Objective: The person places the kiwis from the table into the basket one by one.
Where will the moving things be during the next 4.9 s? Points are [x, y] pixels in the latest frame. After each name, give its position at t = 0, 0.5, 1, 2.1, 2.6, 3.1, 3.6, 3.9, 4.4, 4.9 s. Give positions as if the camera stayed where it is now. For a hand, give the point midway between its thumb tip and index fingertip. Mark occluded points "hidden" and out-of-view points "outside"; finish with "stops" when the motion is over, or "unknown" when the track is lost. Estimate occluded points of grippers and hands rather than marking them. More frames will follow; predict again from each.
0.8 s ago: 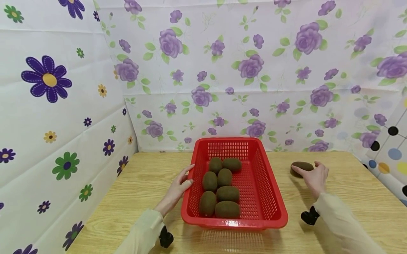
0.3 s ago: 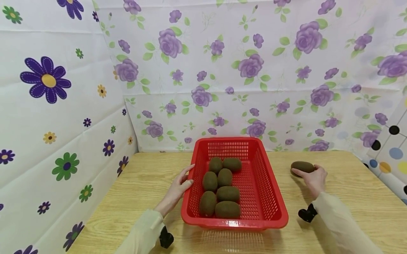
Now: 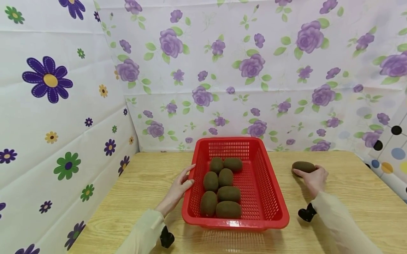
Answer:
brown kiwi: [303, 168] [304, 167] [303, 165] [284, 158] [257, 156] [240, 165] [236, 171] [236, 174] [241, 176] [240, 177]
right hand: [301, 167] [300, 165] [298, 162] [283, 155] [256, 154] [237, 164] [234, 169] [234, 172] [239, 173] [238, 175]

